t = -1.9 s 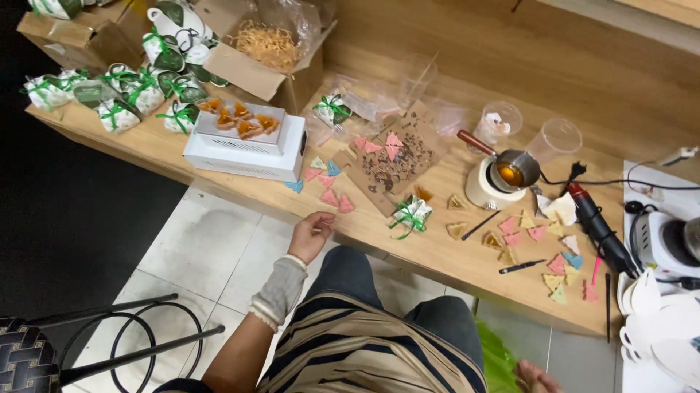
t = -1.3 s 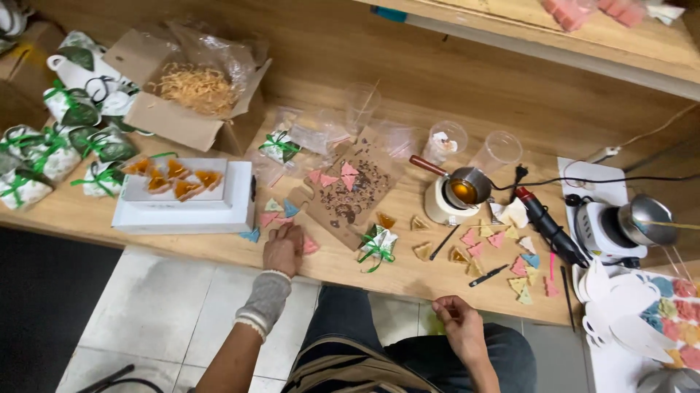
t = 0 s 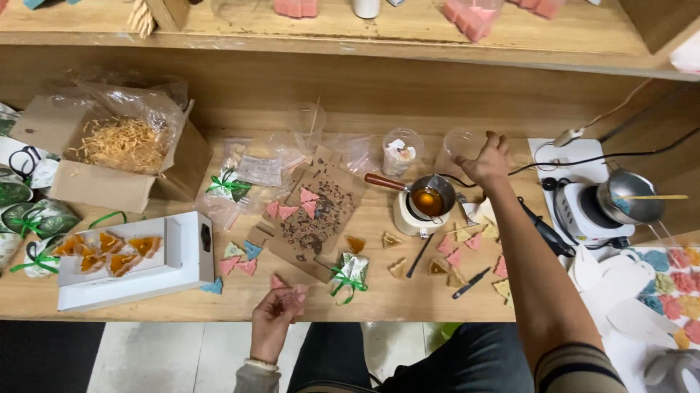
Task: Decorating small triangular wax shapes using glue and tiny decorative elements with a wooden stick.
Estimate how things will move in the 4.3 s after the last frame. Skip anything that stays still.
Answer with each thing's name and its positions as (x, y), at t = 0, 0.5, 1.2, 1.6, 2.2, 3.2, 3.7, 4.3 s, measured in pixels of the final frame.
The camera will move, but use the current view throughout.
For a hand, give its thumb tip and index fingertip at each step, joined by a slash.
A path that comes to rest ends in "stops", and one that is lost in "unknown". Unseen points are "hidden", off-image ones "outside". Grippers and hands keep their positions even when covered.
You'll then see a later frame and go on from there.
pink triangular wax piece: (295, 297) (296, 264) hidden outside (427, 312) outside outside outside
clear plastic cup with pink shavings: (460, 151) (493, 135) (395, 314) (385, 313) (383, 300) (383, 300) (383, 300) hidden
thin wooden stick: (464, 228) hidden hidden hidden (463, 221) (491, 264) (430, 301) (436, 301)
left hand: (298, 301)/(295, 294) (300, 289)/(298, 281) (340, 329)/(340, 293) (346, 318)/(342, 279) (352, 304)/(346, 263) (391, 308)/(386, 269) stops
right hand: (456, 159)/(492, 133) (485, 151)/(534, 119) (380, 328)/(408, 269) (373, 329)/(403, 273) (447, 251)/(447, 241) (442, 289)/(432, 283) (397, 286)/(394, 284) (392, 286)/(391, 285)

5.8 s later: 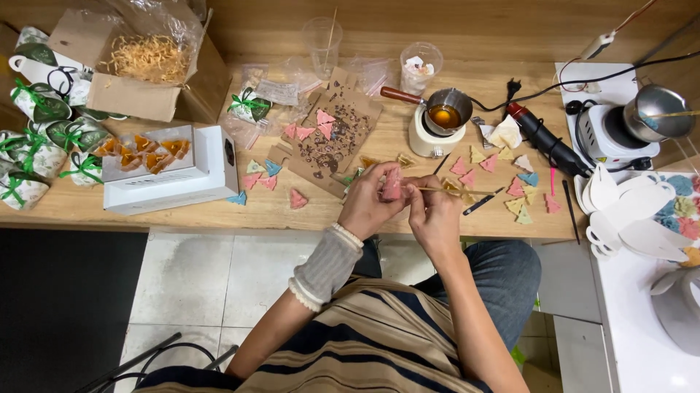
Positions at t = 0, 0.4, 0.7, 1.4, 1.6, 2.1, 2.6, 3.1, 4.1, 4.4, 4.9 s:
left hand: (410, 199)/(396, 165) (408, 201)/(395, 167) (409, 196)/(394, 165) (408, 195)/(392, 165) (409, 193)/(392, 164) (406, 195)/(387, 172) stops

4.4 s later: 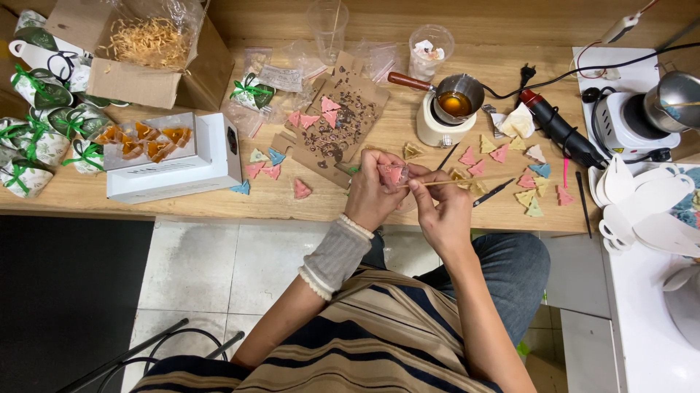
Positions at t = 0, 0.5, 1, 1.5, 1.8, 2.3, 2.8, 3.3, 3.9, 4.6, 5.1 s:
pink triangular wax piece: (390, 174) (391, 174) (393, 174) (402, 175) (404, 179) (406, 179) (403, 177) (405, 175) stops
thin wooden stick: (457, 181) (460, 180) (461, 182) (472, 191) (452, 192) (447, 197) (459, 195) (459, 206) (461, 205) (456, 211) (456, 214)
left hand: (413, 183)/(385, 162) (413, 181)/(386, 163) (418, 182)/(391, 162) (413, 192)/(402, 149) (415, 194)/(409, 155) (415, 195)/(410, 155) (412, 194)/(408, 154) (413, 192)/(409, 154) (413, 193)/(408, 152) (413, 192)/(409, 149) (412, 190)/(408, 146)
right hand: (415, 180)/(413, 180) (413, 182)/(413, 180) (420, 179)/(416, 178) (428, 176)/(423, 171) (421, 173)/(424, 171) (422, 173)/(425, 172) (420, 178)/(422, 179) (421, 179)/(423, 180) (417, 185)/(418, 185) stops

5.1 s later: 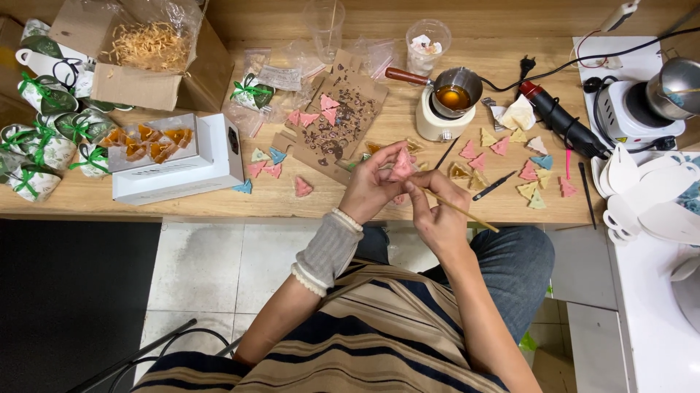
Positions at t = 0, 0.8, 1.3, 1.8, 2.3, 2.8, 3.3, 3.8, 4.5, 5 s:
pink triangular wax piece: (401, 166) (401, 168) (404, 172) (385, 164) (393, 173) (406, 180) (390, 175) stops
thin wooden stick: (456, 209) (461, 200) (458, 186) (499, 170) (460, 177) (455, 139) stops
small white brush with dark stripes: (497, 112) (497, 112) (497, 112) (497, 112) (497, 112) (497, 112) (497, 112) (497, 107) (422, 169) (433, 174)
left hand: (410, 185)/(405, 141) (410, 187)/(406, 143) (414, 192)/(414, 150) (396, 182)/(391, 143) (396, 189)/(400, 153) (406, 199)/(406, 166) (397, 189)/(391, 158) (399, 190)/(396, 151) (399, 197)/(398, 139) (396, 197)/(390, 133)
right hand: (410, 183)/(413, 183) (408, 183)/(412, 182) (412, 184)/(416, 187) (479, 165)/(478, 168) (448, 188)/(450, 201) (469, 180)/(470, 182) (492, 144)/(494, 141) (495, 122)/(502, 128) (451, 161)/(446, 181) (450, 170)/(448, 191)

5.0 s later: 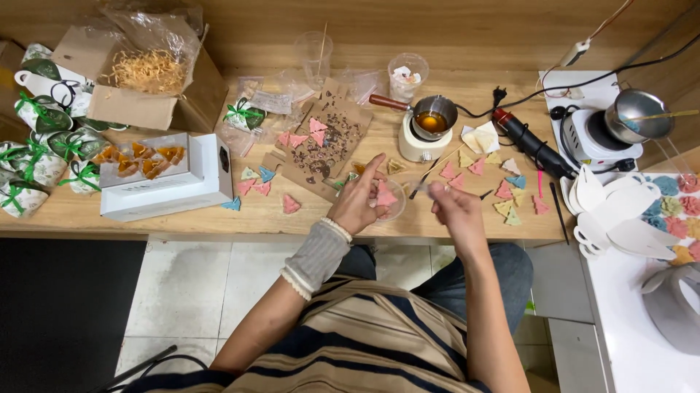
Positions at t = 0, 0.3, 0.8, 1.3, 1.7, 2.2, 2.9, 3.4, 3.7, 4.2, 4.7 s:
pink triangular wax piece: (384, 195) (385, 198) (382, 198) (386, 199) (385, 199) (387, 202) (377, 191) (396, 187) (393, 192) stops
small white brush with dark stripes: (421, 189) (400, 188) (396, 188) (406, 185) (406, 188) (418, 193) (416, 181) stops
left hand: (387, 213)/(381, 153) (387, 212)/(381, 154) (384, 214)/(379, 157) (389, 213)/(383, 156) (387, 215)/(383, 158) (391, 214)/(385, 159) (364, 188)/(379, 182) (389, 197)/(388, 184) (386, 194)/(375, 175) (383, 191)/(380, 173) (383, 191)/(375, 176)
right hand: (437, 188)/(435, 207) (429, 187)/(427, 207) (422, 191)/(425, 211) (431, 194)/(437, 213) (432, 196)/(433, 211) (430, 200)/(430, 218) (437, 226)/(444, 230) (403, 195)/(403, 182) (401, 195)/(401, 181) (400, 198)/(398, 184) (404, 197)/(406, 187)

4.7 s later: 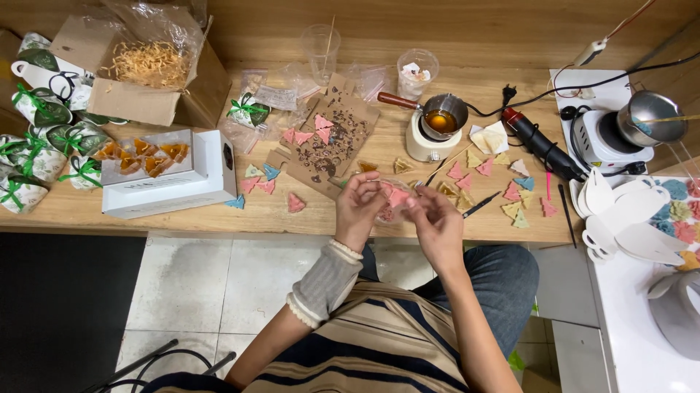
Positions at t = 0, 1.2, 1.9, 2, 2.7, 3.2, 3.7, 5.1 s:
pink triangular wax piece: (397, 196) (391, 200) (393, 202) (392, 201) (384, 188) (353, 193) (309, 195) (395, 209)
thin wooden stick: (451, 158) (451, 158) (451, 158) (451, 158) (451, 158) (451, 158) (447, 166) (468, 249)
left hand: (388, 192)/(380, 176) (388, 191)/(392, 179) (388, 195)/(394, 186) (387, 194)/(393, 185) (382, 188)/(385, 178) (340, 190)/(350, 180) (297, 196)/(306, 184) (382, 193)/(401, 195)
right hand: (410, 199)/(412, 188) (400, 199)/(400, 191) (404, 194)/(405, 192) (403, 194)/(405, 193) (408, 198)/(408, 202) (449, 217)/(446, 210) (441, 195)/(443, 194) (416, 214)/(416, 209)

